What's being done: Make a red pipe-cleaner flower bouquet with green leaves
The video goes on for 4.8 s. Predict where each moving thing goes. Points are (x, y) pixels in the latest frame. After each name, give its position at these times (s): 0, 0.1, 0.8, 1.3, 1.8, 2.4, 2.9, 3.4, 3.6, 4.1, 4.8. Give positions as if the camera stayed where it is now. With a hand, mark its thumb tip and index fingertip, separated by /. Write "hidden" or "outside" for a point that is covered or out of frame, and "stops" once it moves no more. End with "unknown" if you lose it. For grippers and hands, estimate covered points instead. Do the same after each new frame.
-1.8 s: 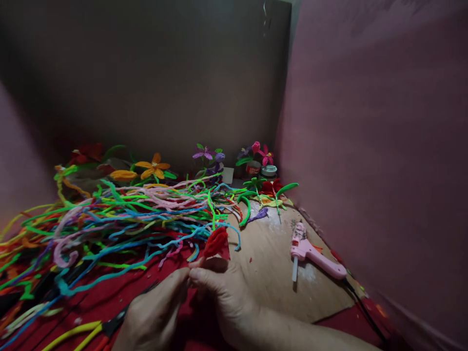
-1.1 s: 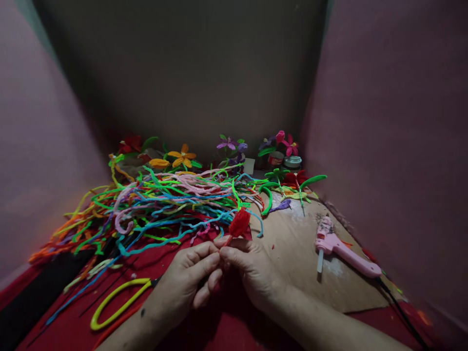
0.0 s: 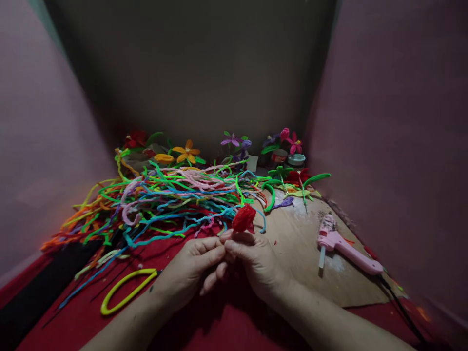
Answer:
red pipe-cleaner flower bud on a stem: (243, 219) (244, 219) (240, 215) (242, 217) (241, 215) (216, 226) (214, 232) (214, 234) (214, 236) (216, 235) (221, 232)
left hand: (229, 245)/(229, 263) (231, 249)/(232, 261) (225, 241)/(222, 256) (228, 247)/(226, 266) (226, 244)/(227, 269) (211, 218)/(211, 209) (200, 207)/(200, 211) (204, 215)/(207, 218) (210, 225)/(213, 227) (188, 205)/(188, 221) (203, 215)/(202, 227)
right hand: (227, 244)/(225, 240) (229, 242)/(227, 240) (225, 244)/(223, 240) (228, 242)/(225, 242) (229, 239)/(223, 240) (209, 262)/(216, 270) (210, 269)/(217, 278) (210, 270)/(218, 280) (211, 269)/(219, 277) (212, 269)/(217, 279) (215, 266)/(214, 272)

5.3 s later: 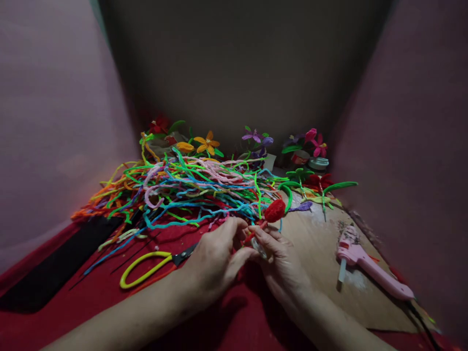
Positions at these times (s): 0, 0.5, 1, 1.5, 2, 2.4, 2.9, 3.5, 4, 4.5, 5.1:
red pipe-cleaner flower bud on a stem: (273, 213) (277, 223) (276, 214) (278, 215) (271, 208) (272, 210) (275, 215) (274, 213) (279, 216) (281, 223) (276, 213)
left hand: (252, 248)/(250, 236) (242, 242)/(253, 243) (253, 235)/(249, 247) (255, 242)/(251, 255) (249, 235)/(244, 250) (251, 238)/(248, 251) (243, 239)/(252, 240) (253, 238)/(247, 250) (254, 245)/(253, 252) (243, 239)/(248, 247) (252, 240)/(251, 253)
right hand: (256, 230)/(254, 229) (253, 233)/(250, 234) (253, 234)/(250, 231) (254, 235)/(253, 229) (251, 237)/(245, 227) (254, 236)/(250, 229) (251, 237)/(248, 232) (253, 239)/(249, 227) (255, 237)/(255, 230) (251, 238)/(249, 230) (253, 240)/(253, 234)

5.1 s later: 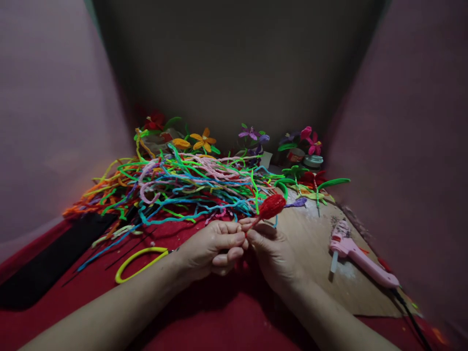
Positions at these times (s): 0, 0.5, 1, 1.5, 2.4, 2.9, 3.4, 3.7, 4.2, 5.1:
left hand: (247, 234)/(246, 246) (238, 240)/(249, 236) (246, 229)/(240, 242) (245, 239)/(247, 234) (245, 231)/(244, 243) (242, 239)/(248, 240) (246, 232)/(243, 244) (245, 240)/(249, 239) (246, 233)/(244, 247) (247, 231)/(245, 244)

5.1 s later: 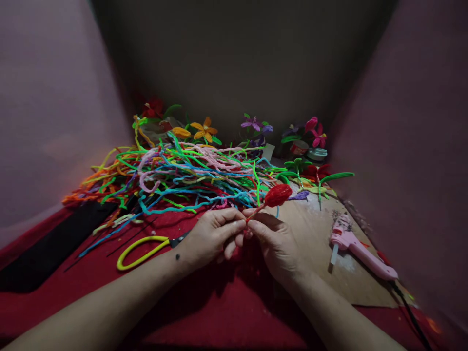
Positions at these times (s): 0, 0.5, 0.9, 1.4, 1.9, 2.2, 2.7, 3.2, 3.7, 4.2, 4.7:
red pipe-cleaner flower bud on a stem: (276, 197) (283, 204) (276, 195) (278, 198) (286, 202) (287, 204) (284, 199) (286, 206) (287, 197) (290, 199) (287, 194)
left hand: (248, 221)/(246, 235) (243, 232)/(251, 234) (249, 223)/(247, 235) (247, 227)/(244, 239) (250, 231)/(251, 231) (247, 228)/(250, 231) (249, 226)/(246, 244) (250, 231)/(248, 235) (250, 226)/(243, 236) (253, 231)/(251, 232) (250, 224)/(245, 235)
right hand: (250, 222)/(246, 215) (251, 222)/(250, 219) (250, 224)/(245, 216) (246, 229)/(242, 225) (253, 223)/(260, 221) (252, 223)/(259, 221) (252, 223)/(252, 220) (252, 220)/(252, 222) (254, 223)/(250, 217) (257, 217)/(258, 218) (255, 220)/(254, 215)

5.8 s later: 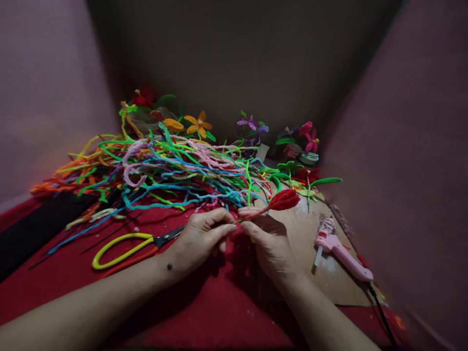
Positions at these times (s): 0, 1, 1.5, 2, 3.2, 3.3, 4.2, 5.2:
red pipe-cleaner flower bud on a stem: (282, 201) (283, 195) (274, 194) (273, 194) (359, 201) (359, 200) (323, 203) (300, 205)
curved green pipe-cleaner leaf: (277, 183) (277, 183) (277, 183) hidden (288, 185) (288, 185) (308, 173) (294, 199)
left hand: (237, 226)/(235, 233) (236, 228)/(234, 242) (238, 230)/(235, 238) (239, 229)/(237, 243) (283, 195)/(276, 196) (282, 194)/(275, 195) (282, 205)/(275, 210) (269, 230)/(266, 236)
right hand: (242, 224)/(243, 214) (246, 223)/(241, 217) (242, 217)/(239, 218) (241, 218)/(234, 217) (310, 218)/(302, 216) (312, 218)/(304, 217) (286, 220)/(276, 214) (268, 230)/(261, 247)

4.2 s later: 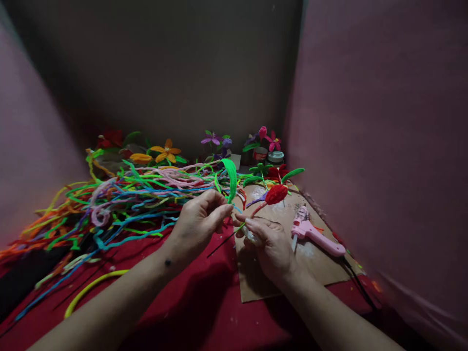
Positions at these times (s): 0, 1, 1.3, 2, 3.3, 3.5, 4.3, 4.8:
red pipe-cleaner flower bud on a stem: (274, 196) (255, 204) (259, 207) (257, 204) (256, 201) (257, 200) (254, 197) (252, 195)
curved green pipe-cleaner leaf: (232, 176) (233, 200) (241, 200) (233, 199) (246, 222) (239, 223) (241, 221) (247, 218)
left hand: (235, 208)/(230, 214) (233, 234)/(233, 240) (230, 241)/(238, 238) (225, 238)/(229, 241) (231, 242)/(232, 254) (231, 240)/(226, 252) (228, 238)/(225, 263) (227, 243)/(229, 247)
right hand: (245, 220)/(238, 217) (230, 234)/(226, 252) (232, 235)/(224, 235) (229, 239)/(220, 225) (231, 243)/(225, 236) (231, 240)/(226, 234) (229, 245)/(224, 236) (227, 234)/(223, 231)

